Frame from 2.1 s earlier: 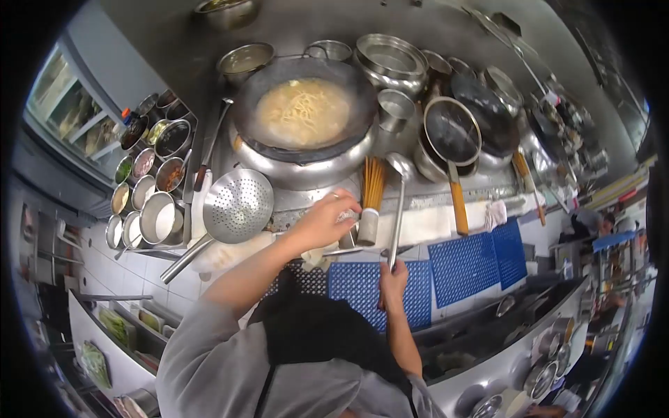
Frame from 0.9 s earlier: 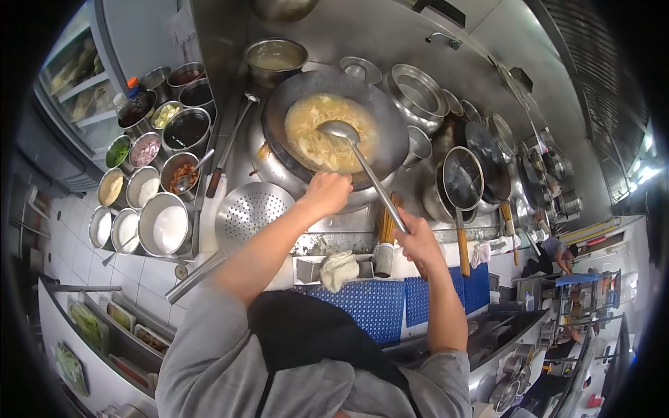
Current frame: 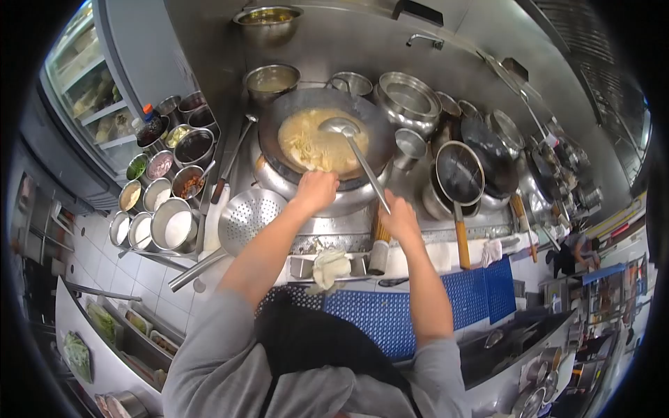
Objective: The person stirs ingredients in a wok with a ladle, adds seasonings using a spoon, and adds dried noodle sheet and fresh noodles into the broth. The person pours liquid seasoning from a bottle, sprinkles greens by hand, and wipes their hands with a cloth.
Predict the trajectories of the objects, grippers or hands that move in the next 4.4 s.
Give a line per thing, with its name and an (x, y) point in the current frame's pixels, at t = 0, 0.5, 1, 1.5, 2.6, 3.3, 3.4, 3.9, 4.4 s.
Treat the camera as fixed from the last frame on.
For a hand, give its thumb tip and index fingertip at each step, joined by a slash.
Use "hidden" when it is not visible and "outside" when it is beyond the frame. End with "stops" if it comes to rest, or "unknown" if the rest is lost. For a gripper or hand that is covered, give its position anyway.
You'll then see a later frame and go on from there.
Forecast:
long steel ladle with wooden grip: (366, 167) (409, 208) (407, 238) (405, 244) stops
sauce bottle with blue cap: hidden hidden hidden hidden (131, 93) (279, 122) (287, 133) (293, 123) (288, 119)
left hand: (336, 181)/(332, 181) (336, 186)/(331, 185) (318, 177)/(318, 168) unknown
right hand: (383, 211)/(385, 194) (396, 271)/(409, 255) (400, 283)/(408, 273) unknown

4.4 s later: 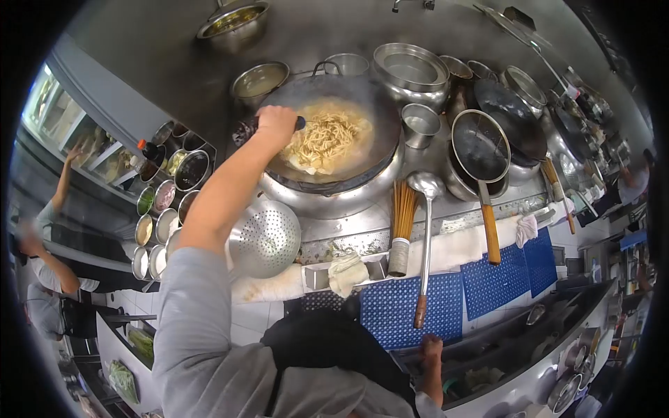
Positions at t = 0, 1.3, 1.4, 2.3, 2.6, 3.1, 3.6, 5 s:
sauce bottle with blue cap: (272, 125) (140, 151) (146, 155) (146, 163) stops
handful of chopped greens: hidden hidden hidden hidden (155, 201) (144, 190) (271, 104) (308, 105)
left hand: (288, 137)/(286, 122) (147, 152)/(132, 152) (153, 156)/(139, 157) (148, 203)/(147, 198) (144, 202)/(143, 199) (129, 195)/(129, 193) (252, 88)/(265, 83) (303, 101)/(305, 100)
right hand: (424, 338)/(423, 340) (364, 335)/(369, 330) (362, 338)/(368, 332) (374, 346)/(376, 341) (367, 348)/(372, 341) (381, 328)/(383, 327) (410, 334)/(412, 334) (418, 340)/(415, 345)

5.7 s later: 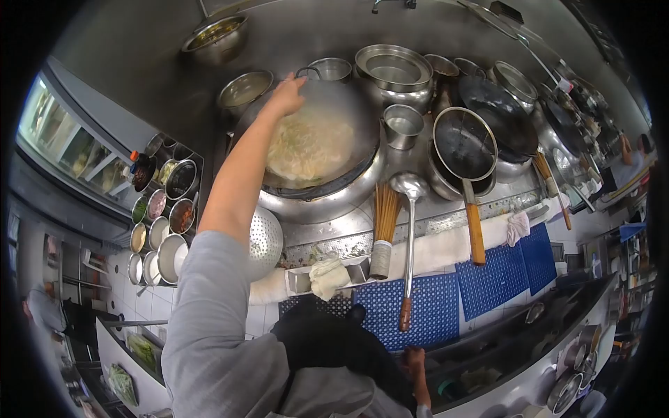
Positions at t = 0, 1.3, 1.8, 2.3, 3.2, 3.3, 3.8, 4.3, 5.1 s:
dark sauce bottle with orange cap: (143, 163) (143, 163) (143, 163) (143, 163) (139, 158) (140, 157) (94, 143) (153, 199) (258, 142)
long yellowish towel: hidden (326, 298) (333, 311) (344, 306) (346, 309) (344, 312) (355, 304) (345, 310) (349, 313)
left hand: (301, 95)/(304, 78) (192, 252)/(189, 237) (300, 208)/(296, 190) (232, 195)/(228, 189) (137, 155)/(132, 156) (138, 154)/(133, 156) (86, 133)/(82, 137) (158, 193)/(148, 175) (262, 158)/(267, 141)
right hand: (406, 346)/(403, 349) (337, 294)/(344, 293) (336, 306)/(343, 310) (354, 299)/(356, 308) (342, 305)/(346, 311) (343, 306)/(347, 310) (358, 312)/(358, 305) (350, 303)/(355, 312) (354, 307)/(353, 315)

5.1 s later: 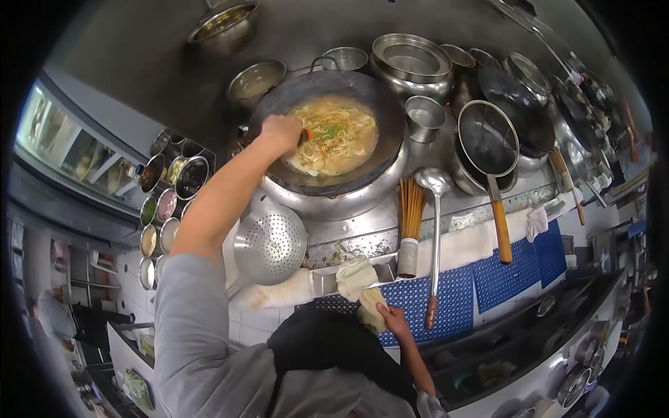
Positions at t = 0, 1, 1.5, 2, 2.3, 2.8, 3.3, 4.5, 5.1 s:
dark sauce bottle with orange cap: (277, 136) (110, 151) (146, 157) (150, 160) stops
long yellowish towel: (372, 311) (359, 306) (353, 314) (360, 316) (367, 310) (373, 305) (374, 315) hidden hidden
small pale wiping cloth: hidden hidden hidden hidden hidden hidden (482, 390) (516, 364) (546, 341)
left hand: (283, 154)/(287, 135) (120, 143)/(104, 140) (146, 151)/(140, 149) (140, 144)/(135, 143) (155, 169)/(159, 170) (335, 237)/(328, 213) (333, 289)/(335, 270) (475, 320)/(481, 292) (499, 310)/(498, 307)
right hand: (378, 305)/(376, 312) (366, 307)/(373, 316) (361, 309)/(372, 311) (368, 310)/(380, 320) (376, 304)/(381, 311) (382, 310)/(382, 312) (391, 334)/(391, 330) (482, 362)/(483, 369) (506, 332)/(502, 329)

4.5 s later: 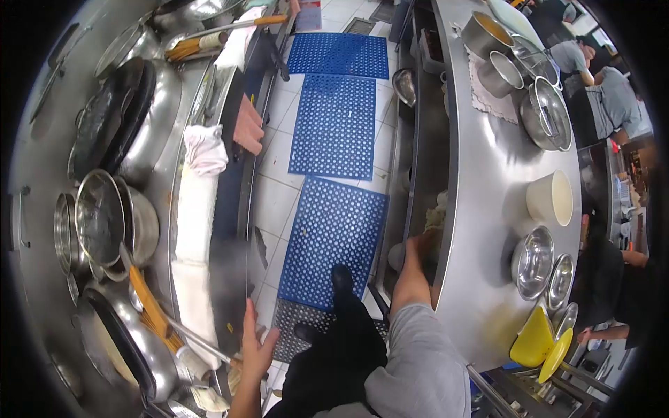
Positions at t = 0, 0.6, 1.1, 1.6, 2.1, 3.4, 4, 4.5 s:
small pale wiping cloth: (435, 223) outside outside outside outside outside outside (494, 352)
left hand: (277, 331)/(249, 300) (269, 308)/(275, 291) (224, 364)/(248, 368) (228, 407)/(255, 392) (201, 410)/(202, 364) outside/(206, 391) outside/(291, 405) (262, 379)/(280, 359)
right hand: (418, 231)/(430, 229) (333, 278)/(328, 278) (240, 365)/(227, 344) (240, 364)/(224, 356) (218, 336)/(196, 322) (204, 394)/(201, 382) (448, 348)/(459, 335) (456, 276)/(476, 263)

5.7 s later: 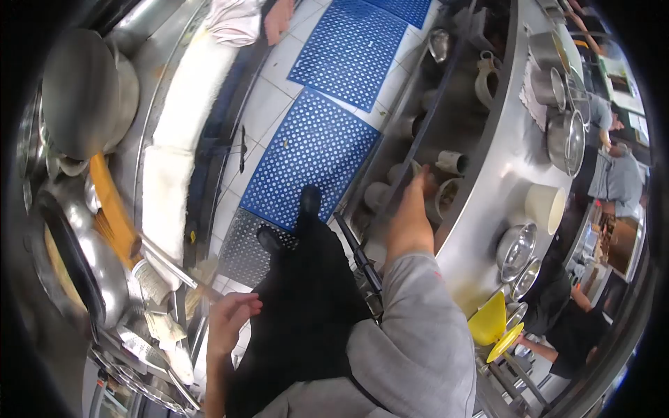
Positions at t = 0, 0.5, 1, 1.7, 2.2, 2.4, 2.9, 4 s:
black wok with noodles: (63, 261) (63, 261) (63, 270) (62, 288) (65, 297) (62, 298) (63, 304) (64, 317)
long steel ladle with wooden grip: (157, 254) (157, 254) (127, 250) (124, 252) (125, 252) (125, 252) (121, 257) (114, 275)
left hand: (248, 304)/(255, 298) (137, 345)/(122, 338) (91, 321)/(96, 321) (85, 336)/(89, 333) (90, 336)/(94, 334) (94, 334)/(98, 333) (90, 332)/(93, 329) (173, 333)/(139, 323)
right hand: (421, 164)/(428, 178) (279, 212)/(279, 206) (181, 294)/(171, 266) (180, 296)/(176, 268) (194, 278)/(198, 250) (187, 296)/(186, 268) (187, 302)/(176, 276) (234, 286)/(232, 260)

